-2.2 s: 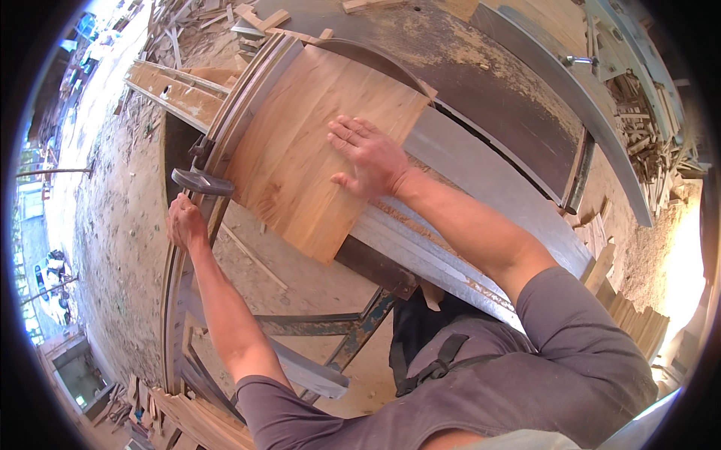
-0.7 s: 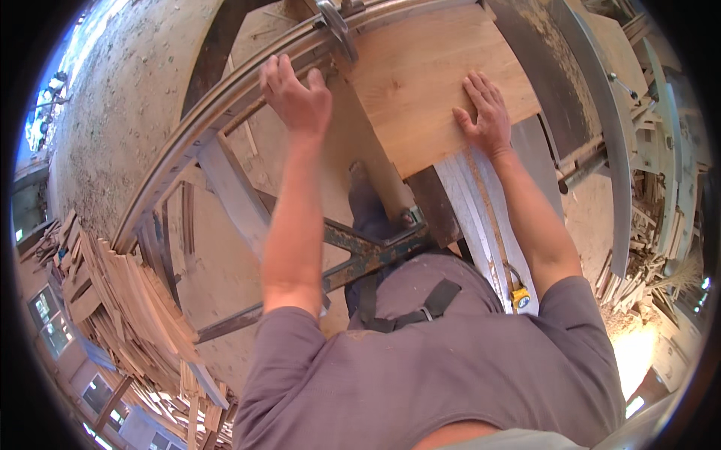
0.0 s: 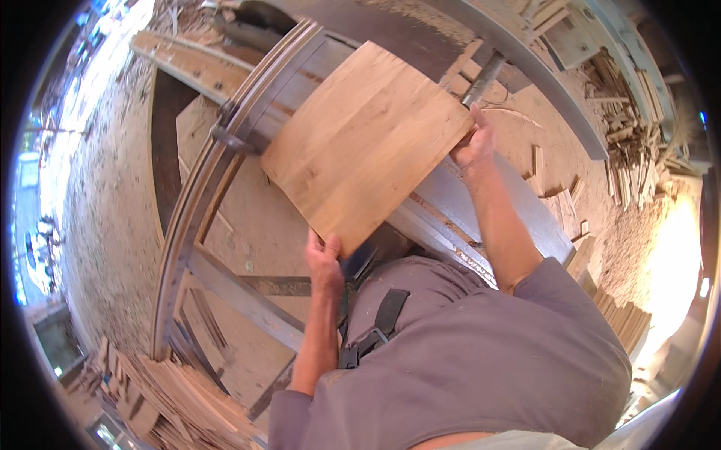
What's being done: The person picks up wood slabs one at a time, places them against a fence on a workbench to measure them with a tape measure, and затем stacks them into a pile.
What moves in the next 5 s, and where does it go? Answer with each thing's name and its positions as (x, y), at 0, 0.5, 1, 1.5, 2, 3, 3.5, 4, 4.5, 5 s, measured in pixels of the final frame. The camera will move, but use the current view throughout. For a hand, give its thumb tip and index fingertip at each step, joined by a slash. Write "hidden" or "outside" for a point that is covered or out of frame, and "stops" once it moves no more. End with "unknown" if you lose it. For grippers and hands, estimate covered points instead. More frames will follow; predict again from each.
square wooden slab: (363, 144) (411, 106) (390, 144) (406, 146) (409, 196) (362, 206) (363, 191) (328, 133) (373, 126) (345, 112)
left hand: (334, 233)/(326, 214) (377, 213)/(368, 200) (352, 142)/(300, 87) (393, 143)/(347, 98) (415, 224)/(387, 217) (349, 262)/(327, 258) (353, 258)/(344, 248) (305, 233)/(289, 231) (315, 152)/(319, 154) (291, 159)/(285, 160)
right hand: (470, 105)/(457, 101) (543, 69)/(539, 35) (541, 108)/(528, 43) (547, 105)/(531, 57) (548, 208)/(552, 149) (414, 257)/(396, 248) (414, 259)/(395, 251) (447, 168)/(464, 127) (427, 158)/(423, 149) (387, 130)/(387, 127)

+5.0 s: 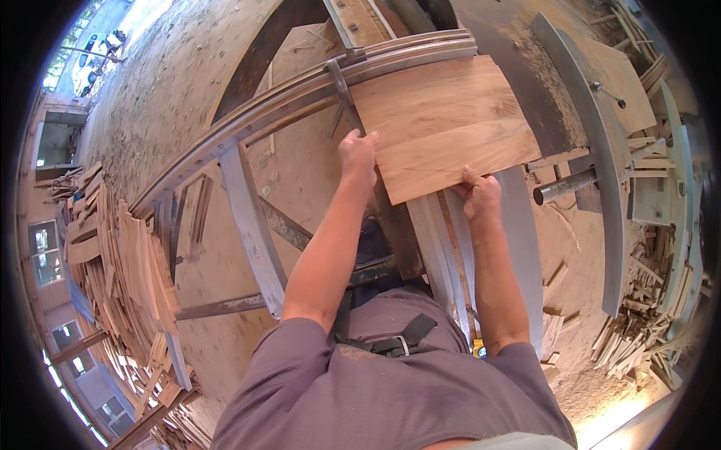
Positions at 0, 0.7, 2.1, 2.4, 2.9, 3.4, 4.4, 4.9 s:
square wooden slab: (443, 126) (440, 128) (437, 133) (436, 133) (433, 126) (434, 121) (405, 63) (389, 33)
sliding saw table with long metal fence: (282, 103) (296, 93) (292, 90) (292, 90) (292, 90) (287, 89) (283, 46) (277, 25)
metal flip stop: (338, 79) (338, 79) (335, 63) stops
left hand: (375, 132)/(367, 129) (296, 70)/(292, 76) (337, 66)/(318, 27) (337, 62)/(317, 28) (309, 83)/(299, 54) (309, 77)/(306, 67) (294, 31)/(292, 35) (288, 12)/(287, 14)
right hand: (467, 166)/(468, 163) (461, 175)/(468, 195) (520, 169)/(530, 161) (517, 169)/(527, 159) (492, 175)/(500, 157) (436, 150)/(444, 129) (401, 85)/(414, 65) (382, 47)/(395, 30)

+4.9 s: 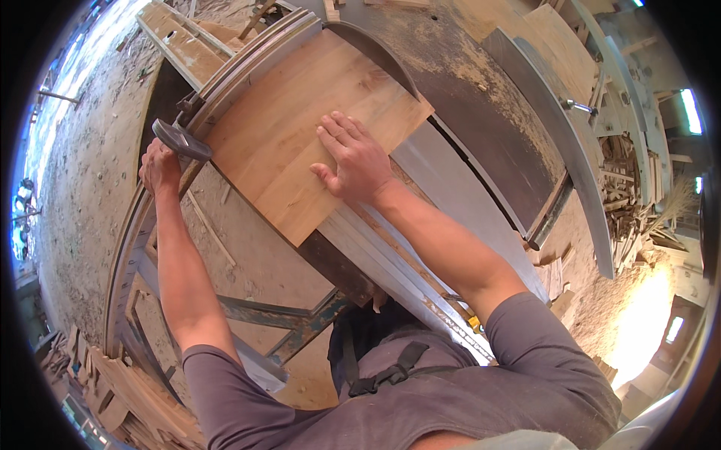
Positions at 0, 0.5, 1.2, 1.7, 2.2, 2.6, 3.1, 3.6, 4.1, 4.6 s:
square wooden slab: (315, 133) (303, 121) (352, 169) (394, 209) (386, 308) (396, 333) (485, 257) (442, 220) (422, 230) (422, 237)
sliding saw table with long metal fence: (163, 171) (159, 159) (192, 201) (234, 281) (234, 281) (234, 281) (234, 281) (234, 281) (236, 284) (238, 287)
left hand: (165, 144)/(166, 144) (162, 127)/(164, 127) (199, 166)/(190, 161) (368, 309)/(343, 290) (355, 358)/(342, 340) (374, 386)/(359, 367) (421, 341)/(419, 318) (305, 318)/(286, 300) (231, 263)/(212, 253) (243, 254)/(229, 258)
right hand: (319, 166)/(325, 130) (310, 148)/(313, 115) (374, 200)/(374, 168) (489, 210)/(504, 184) (473, 343)/(473, 329) (458, 297)/(457, 268) (543, 240)/(533, 224) (498, 241)/(495, 227) (468, 256)/(467, 240) (463, 273)/(466, 282)

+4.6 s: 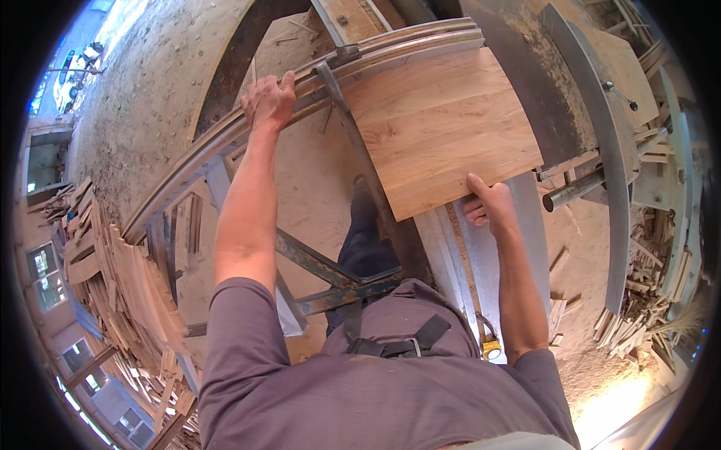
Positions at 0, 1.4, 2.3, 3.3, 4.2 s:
square wooden slab: (443, 130) (441, 124) (442, 112) (435, 107) (434, 111)
sliding saw table with long metal fence: (270, 103) (275, 104) (267, 89) (261, 88) (268, 96)
left hand: (291, 75)/(277, 85) (283, 73)/(274, 89) (270, 61)/(262, 74) (267, 56)/(259, 67) (297, 80)/(278, 68)
right hand: (470, 176)/(472, 196) (452, 157)/(459, 140) (457, 139)/(459, 125) (458, 130)/(458, 118) (459, 133)/(458, 121)

